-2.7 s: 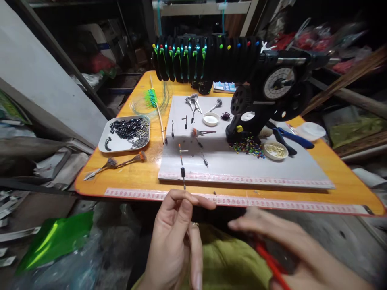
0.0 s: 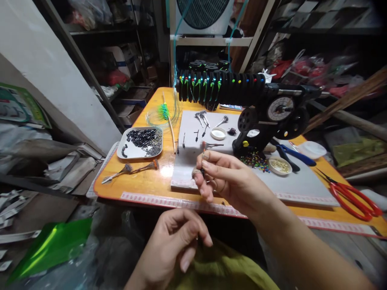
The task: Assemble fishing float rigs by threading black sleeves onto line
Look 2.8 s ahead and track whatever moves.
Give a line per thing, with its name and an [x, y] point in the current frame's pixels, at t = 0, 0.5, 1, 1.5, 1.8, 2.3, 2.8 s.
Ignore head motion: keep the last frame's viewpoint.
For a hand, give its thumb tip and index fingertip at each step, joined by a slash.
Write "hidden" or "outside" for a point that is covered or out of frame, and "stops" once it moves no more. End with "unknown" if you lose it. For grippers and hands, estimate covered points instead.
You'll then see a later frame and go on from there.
fishing line rig with black sleeves: [203, 172] [199, 182] [192, 182] [195, 222] [196, 226] [197, 228] [207, 161]
left hand: [203, 219]/[206, 242] [202, 219]/[209, 223] [192, 179]/[206, 209] [190, 204]/[209, 233] [190, 209]/[209, 241] [194, 212]/[214, 242] [194, 202]/[192, 184]
right hand: [199, 165]/[203, 169] [197, 169]/[198, 178] [196, 157]/[183, 161] [192, 147]/[198, 165] [194, 148]/[200, 166] [197, 146]/[200, 165] [205, 142]/[198, 155]

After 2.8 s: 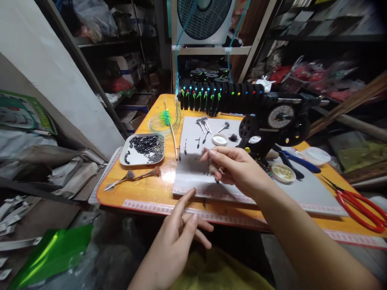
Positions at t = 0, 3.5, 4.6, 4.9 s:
fishing line rig with black sleeves: [209, 169] [193, 176] [184, 185] [186, 186]
left hand: [196, 210]/[194, 192] [159, 200]/[159, 205] [178, 238]/[167, 224] [178, 236]/[167, 222]

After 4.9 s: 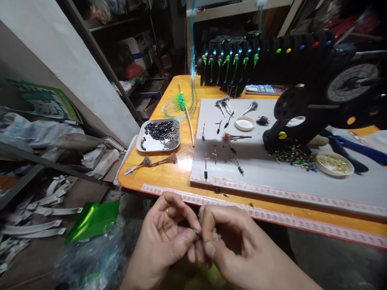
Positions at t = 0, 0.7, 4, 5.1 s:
fishing line rig with black sleeves: [206, 175] [210, 168] [215, 164] [207, 166]
left hand: [199, 227]/[186, 211] [197, 224]/[177, 206] [240, 245]/[224, 217] [223, 243]/[208, 217]
right hand: [197, 257]/[213, 253] [209, 237]/[201, 249] [265, 231]/[276, 222] [231, 250]/[236, 257]

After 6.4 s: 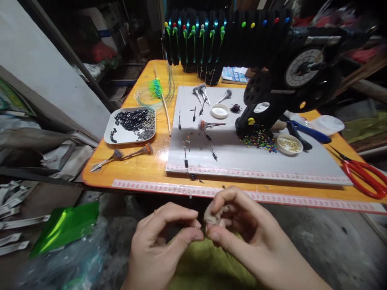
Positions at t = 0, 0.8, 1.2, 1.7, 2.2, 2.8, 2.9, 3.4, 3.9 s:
fishing line rig with black sleeves: [186, 164] [190, 165] [191, 157] [193, 166] [187, 169] [176, 169] [175, 169] [180, 171] [172, 170]
left hand: [198, 226]/[199, 223] [194, 237]/[225, 227] [188, 212]/[195, 202] [202, 214]/[203, 186] [201, 206]/[218, 210] [188, 202]/[195, 207] [188, 198]/[194, 203] [191, 197]/[202, 204] [184, 195]/[193, 201]
right hand: [207, 223]/[210, 216] [204, 216]/[211, 216] [214, 220]/[213, 217] [228, 219]/[242, 232] [223, 207]/[234, 204] [223, 208]/[223, 221] [226, 207]/[227, 220] [221, 213]/[210, 223] [216, 205]/[213, 219]

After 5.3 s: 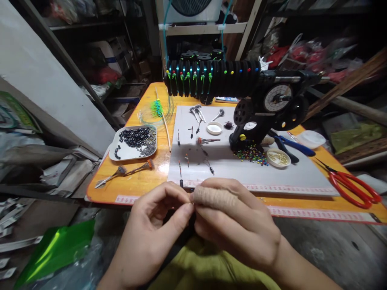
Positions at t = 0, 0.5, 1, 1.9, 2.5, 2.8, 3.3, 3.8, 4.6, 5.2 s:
fishing line rig with black sleeves: [181, 183] [174, 185] [179, 184] [175, 180] [183, 179] [180, 180] [180, 182] [179, 182] [173, 181] [193, 172]
left hand: [190, 202]/[193, 210] [182, 207]/[196, 209] [186, 202]/[184, 207] [186, 213]/[193, 212] [190, 214]/[192, 219] [192, 215]/[192, 220] [192, 216]/[191, 222] [186, 218]/[187, 222] [179, 220]/[186, 209] [175, 204]/[180, 205]
right hand: [197, 212]/[196, 223] [200, 206]/[194, 215] [198, 204]/[185, 205] [202, 209]/[199, 215] [197, 211]/[191, 218] [199, 213]/[194, 221] [197, 215]/[195, 225] [195, 221]/[195, 221] [201, 213]/[199, 216] [199, 204]/[195, 206]

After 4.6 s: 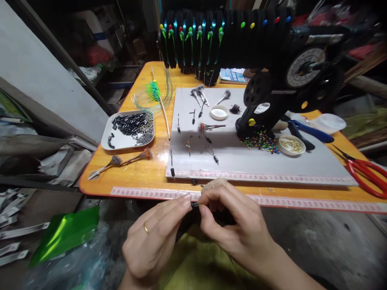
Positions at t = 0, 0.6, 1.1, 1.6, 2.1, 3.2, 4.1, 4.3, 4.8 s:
fishing line rig with black sleeves: [172, 172] [194, 161] [185, 162] [190, 165] [190, 165] [190, 173] [183, 174] [188, 171] [181, 171]
left hand: [180, 213]/[187, 204] [175, 195]/[180, 197] [172, 193]/[175, 198] [172, 193]/[176, 199] [172, 192]/[176, 198] [198, 203]/[212, 209] [206, 194]/[210, 203] [205, 197]/[214, 197] [209, 238]/[231, 245]
right hand: [204, 206]/[201, 210] [201, 195]/[197, 198] [197, 195]/[193, 198] [205, 194]/[204, 199] [207, 193]/[204, 200] [208, 224]/[211, 230] [225, 246]/[228, 255] [230, 239]/[229, 251] [231, 231]/[227, 241]

